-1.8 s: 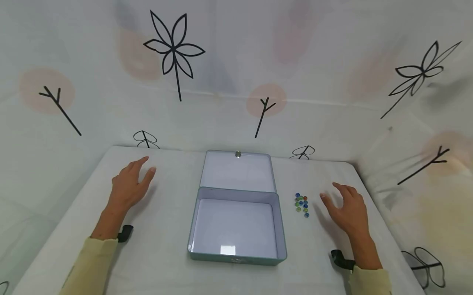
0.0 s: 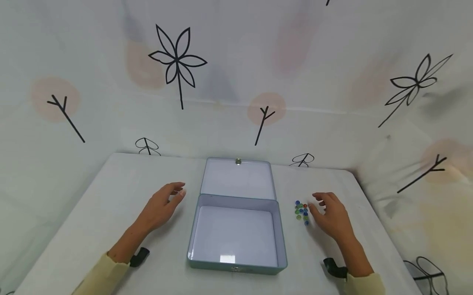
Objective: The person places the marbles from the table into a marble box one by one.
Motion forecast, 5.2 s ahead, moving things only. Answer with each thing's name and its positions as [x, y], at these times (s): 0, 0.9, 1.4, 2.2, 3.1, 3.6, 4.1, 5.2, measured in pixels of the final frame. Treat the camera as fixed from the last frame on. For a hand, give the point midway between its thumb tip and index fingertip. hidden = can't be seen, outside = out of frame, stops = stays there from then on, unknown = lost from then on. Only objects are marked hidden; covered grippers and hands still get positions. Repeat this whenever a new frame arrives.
left hand: [190, 189] [201, 202] [205, 208] stops
right hand: [319, 201] [318, 208] [316, 211] [314, 213] [315, 213] [312, 211] [306, 213] [283, 228]

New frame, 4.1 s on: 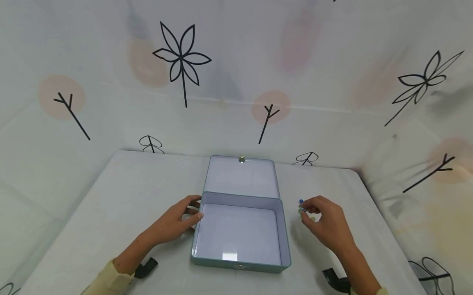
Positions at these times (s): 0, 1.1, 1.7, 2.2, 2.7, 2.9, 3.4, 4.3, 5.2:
dark blue marble: [304, 211] hidden [277, 234] stops
right hand: [310, 213] [287, 227] [303, 213] [316, 208] [325, 211] [323, 214] [322, 219] [322, 220] [322, 217]

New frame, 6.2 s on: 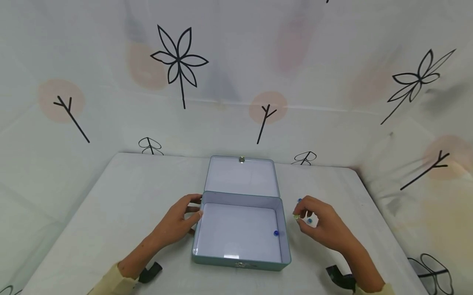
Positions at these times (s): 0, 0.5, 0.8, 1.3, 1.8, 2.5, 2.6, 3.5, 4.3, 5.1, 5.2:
yellow-green glass marble: [297, 216] [289, 222] [285, 225] [277, 228] [266, 248] [266, 248] [266, 248] [266, 248] hidden hidden hidden
light blue glass marble: [310, 220] hidden hidden hidden hidden hidden hidden [309, 222] [308, 219] [297, 219] [295, 219]
right hand: [304, 219] [295, 225] [291, 229] [283, 233] [289, 227] [310, 217] [313, 218] [315, 225] [316, 221] [305, 222] [303, 223]

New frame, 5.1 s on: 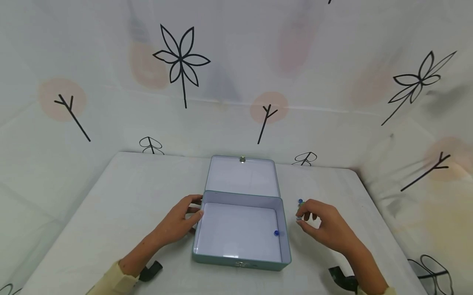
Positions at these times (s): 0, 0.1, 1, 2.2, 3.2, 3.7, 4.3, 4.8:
light blue glass marble: [299, 219] [297, 219] [278, 227] [269, 260] stops
right hand: [305, 222] [304, 223] [284, 231] [280, 229] [308, 215] [309, 219] [306, 221] [304, 222]

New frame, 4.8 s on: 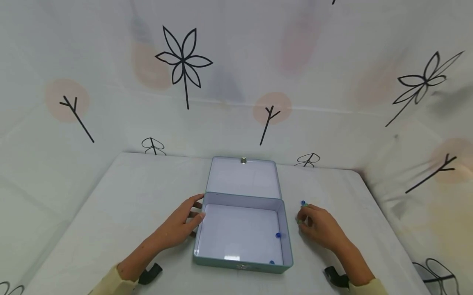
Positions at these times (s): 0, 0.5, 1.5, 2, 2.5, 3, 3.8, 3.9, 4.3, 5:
yellow-green glass marble: [299, 220] [299, 217] [285, 224] [271, 244] stops
green glass marble: hidden hidden hidden hidden hidden [302, 212] [302, 212] [302, 212] [303, 216] [304, 223]
right hand: [307, 224] [306, 221] [292, 229] [290, 230] [301, 219] [308, 215] [310, 216] [310, 217] [310, 219] [310, 226]

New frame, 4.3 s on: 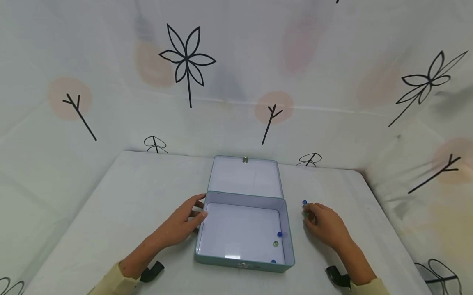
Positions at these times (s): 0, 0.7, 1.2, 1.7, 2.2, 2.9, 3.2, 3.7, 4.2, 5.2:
green glass marble: [305, 216] [305, 223] [305, 222] [298, 220] [289, 224] [239, 220] stops
right hand: [312, 218] [312, 226] [311, 224] [305, 223] [295, 228] [291, 230] [297, 225] [308, 215] [314, 214] [311, 220]

